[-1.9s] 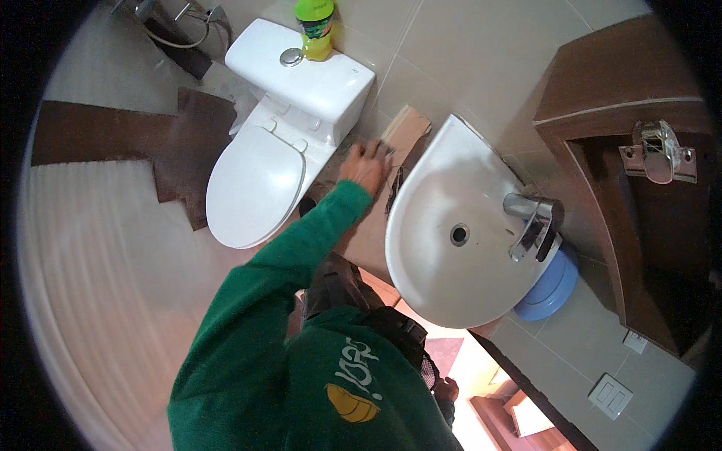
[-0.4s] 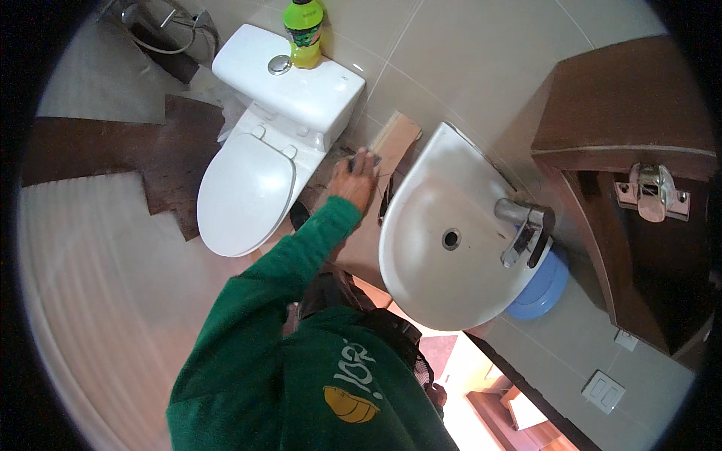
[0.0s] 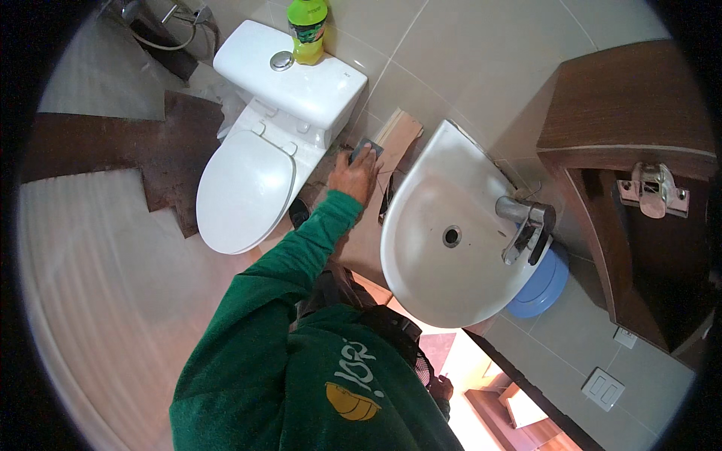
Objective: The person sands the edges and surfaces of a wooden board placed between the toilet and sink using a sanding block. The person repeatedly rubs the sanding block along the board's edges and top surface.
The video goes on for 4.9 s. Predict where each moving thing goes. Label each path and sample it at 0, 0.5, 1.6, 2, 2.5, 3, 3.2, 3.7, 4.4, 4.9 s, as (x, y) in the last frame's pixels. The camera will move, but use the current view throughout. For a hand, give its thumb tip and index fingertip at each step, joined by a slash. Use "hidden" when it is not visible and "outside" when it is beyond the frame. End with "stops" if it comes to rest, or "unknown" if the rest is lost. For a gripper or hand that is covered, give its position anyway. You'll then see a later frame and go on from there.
dark gray sanding block: (365, 152) (382, 135) (383, 135) (392, 119) (328, 207) (364, 146) (336, 197) (398, 110) (328, 210) (337, 195)
left hand: (380, 167)/(376, 153) (388, 150)/(386, 141) (390, 148)/(386, 140) (399, 133)/(394, 123) (338, 220)/(335, 207) (374, 163)/(368, 150) (349, 204)/(346, 191) (406, 121)/(396, 113) (335, 223)/(334, 209) (348, 205)/(344, 192)
right hand: (435, 379)/(443, 378) (433, 377)/(439, 375) (428, 381)/(436, 381) (425, 379)/(434, 378) (425, 379)/(432, 378) (439, 366)/(447, 364) (430, 375)/(439, 374) (433, 378)/(442, 376) (432, 373)/(440, 372) (429, 376)/(436, 373)

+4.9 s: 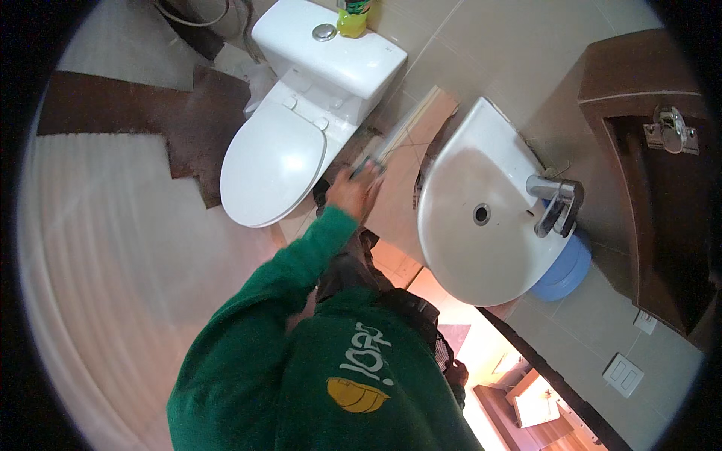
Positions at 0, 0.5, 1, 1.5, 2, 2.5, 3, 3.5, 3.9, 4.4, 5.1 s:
dark gray sanding block: (368, 169) (423, 102) (366, 172) (424, 99) (366, 173) (263, 231) (312, 222) (395, 273) (395, 272) (384, 237) (370, 217)
left hand: (379, 180)/(375, 167) (431, 113)/(422, 104) (376, 184)/(373, 171) (432, 110)/(423, 102) (372, 187)/(370, 173) (268, 230)/(261, 226) (302, 218)/(309, 225) (393, 275)/(396, 279) (388, 273)/(393, 271) (328, 316)/(329, 314) (333, 347)/(334, 349)
right hand: (445, 364)/(452, 361) (450, 359)/(460, 359) (436, 365)/(445, 364) (448, 358)/(459, 356) (446, 353)/(455, 352) (447, 347)/(454, 343) (455, 313)/(466, 295) (403, 304)/(403, 288) (397, 290)/(398, 273) (390, 250)/(383, 232) (388, 233)/(369, 214)

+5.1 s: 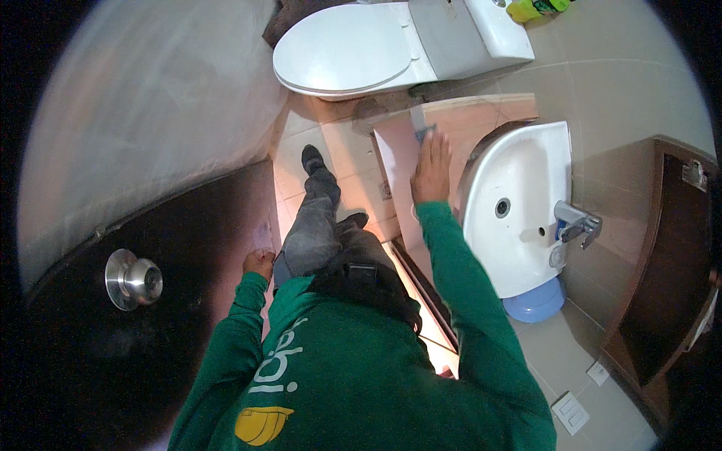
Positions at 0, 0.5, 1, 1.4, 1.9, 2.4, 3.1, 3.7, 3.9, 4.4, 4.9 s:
dark gray sanding block: (426, 136) (430, 149) (431, 136) (427, 154) (436, 180) (419, 140) (431, 165) (426, 122) (430, 174) (441, 173) (429, 127)
left hand: (271, 254)/(269, 258) (263, 256)/(258, 258) (261, 258)/(260, 257) (261, 245)/(259, 245) (267, 259)/(261, 262) (255, 256)/(254, 257) (257, 251)/(251, 252) (261, 241)/(255, 236) (252, 242)/(245, 237) (257, 236)/(253, 239) (255, 249)/(252, 248)
right hand: (428, 163)/(430, 132) (422, 170)/(431, 143) (423, 155)/(433, 129) (419, 173)/(426, 145) (430, 202)/(436, 174) (419, 168)/(430, 145) (430, 187)/(435, 158) (422, 152)/(429, 124) (425, 196)/(431, 167) (434, 190)/(440, 166) (422, 144)/(425, 127)

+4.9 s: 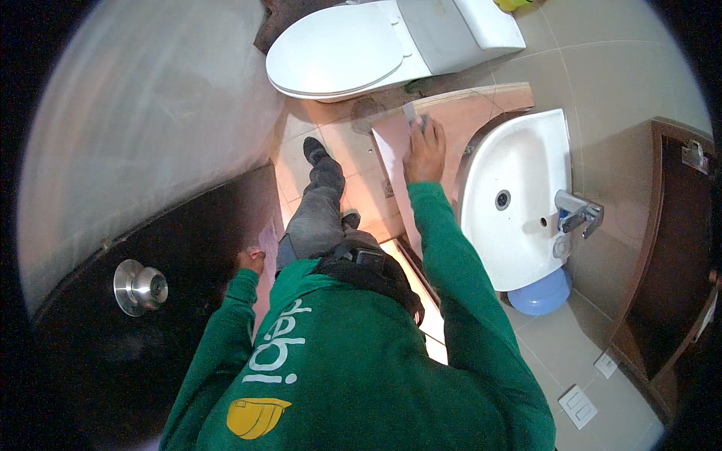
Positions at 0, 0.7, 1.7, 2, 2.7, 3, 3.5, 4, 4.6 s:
dark gray sanding block: (421, 124) (427, 158) (425, 132) (429, 158) (415, 103) (423, 133) (428, 179) (424, 154) (420, 130)
left hand: (262, 254)/(260, 252) (268, 240)/(264, 242) (268, 245)/(264, 244) (264, 242)/(262, 244) (268, 250)/(260, 252) (268, 250)/(261, 249) (259, 252)/(254, 247) (250, 230)/(247, 225) (281, 151)/(278, 152)
right hand: (415, 141)/(417, 124) (420, 166)/(429, 150) (419, 142)/(420, 128) (422, 162)/(425, 150) (410, 116)/(411, 104) (413, 136)/(416, 124) (422, 188)/(426, 177) (418, 160)/(420, 148) (411, 133)/(419, 123)

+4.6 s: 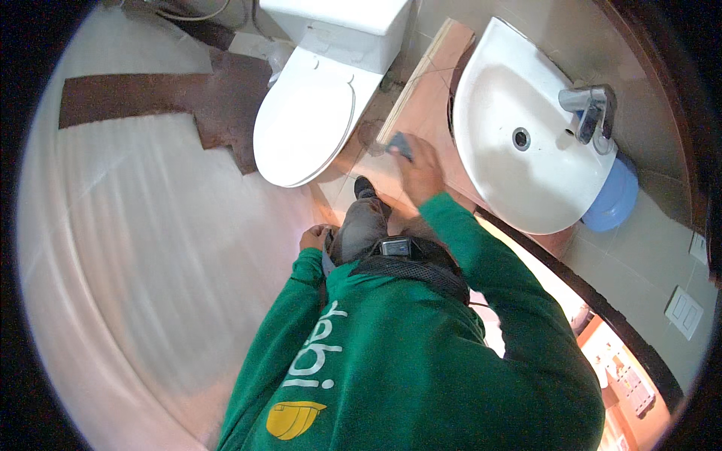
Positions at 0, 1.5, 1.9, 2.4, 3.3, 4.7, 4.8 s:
dark gray sanding block: (400, 147) (401, 159) (451, 181) (458, 176) (478, 196) (496, 205) (487, 204)
left hand: (326, 228)/(325, 229) (418, 84)/(407, 60) (433, 81)/(408, 50) (440, 76)/(412, 56) (439, 71)/(413, 54) (426, 69)/(408, 48) (425, 69)/(406, 47)
right hand: (396, 155)/(395, 142) (404, 153)/(416, 176) (454, 179)/(457, 190) (462, 177)/(465, 185) (478, 193)/(479, 202) (497, 202)/(499, 210) (491, 204)/(494, 210)

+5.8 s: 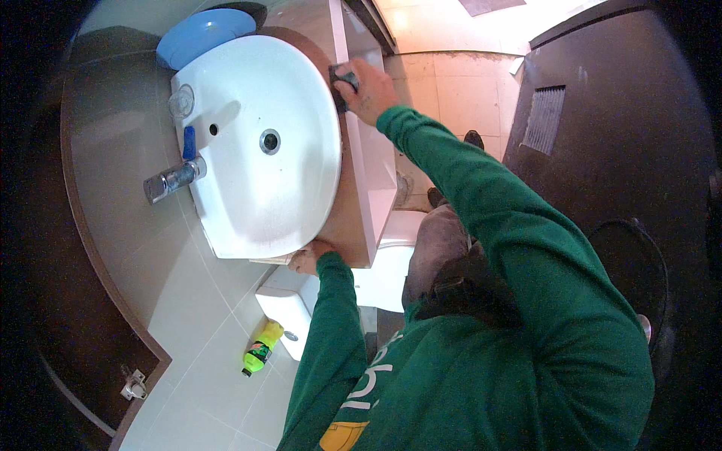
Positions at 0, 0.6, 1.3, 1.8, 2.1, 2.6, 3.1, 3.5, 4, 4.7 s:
dark gray sanding block: (343, 87) (347, 134) (338, 43) (331, 27) (333, 43) (334, 11) (330, 19) (325, 9) (329, 25) (322, 20)
left hand: (301, 237)/(294, 260) (304, 241)/(297, 264) (307, 236)/(295, 259) (320, 243)/(306, 255) (319, 240)/(304, 254) (309, 236)/(300, 254) (302, 235)/(301, 248) (309, 238)/(306, 256) stops
right hand: (342, 97)/(342, 85) (339, 122)/(342, 110) (335, 46)/(341, 36) (325, 32)/(334, 21) (331, 41)/(338, 31) (331, 18)/(338, 9) (329, 24)/(333, 16) (327, 8)/(331, 0) (328, 23)/(327, 13) (323, 22)/(323, 10)

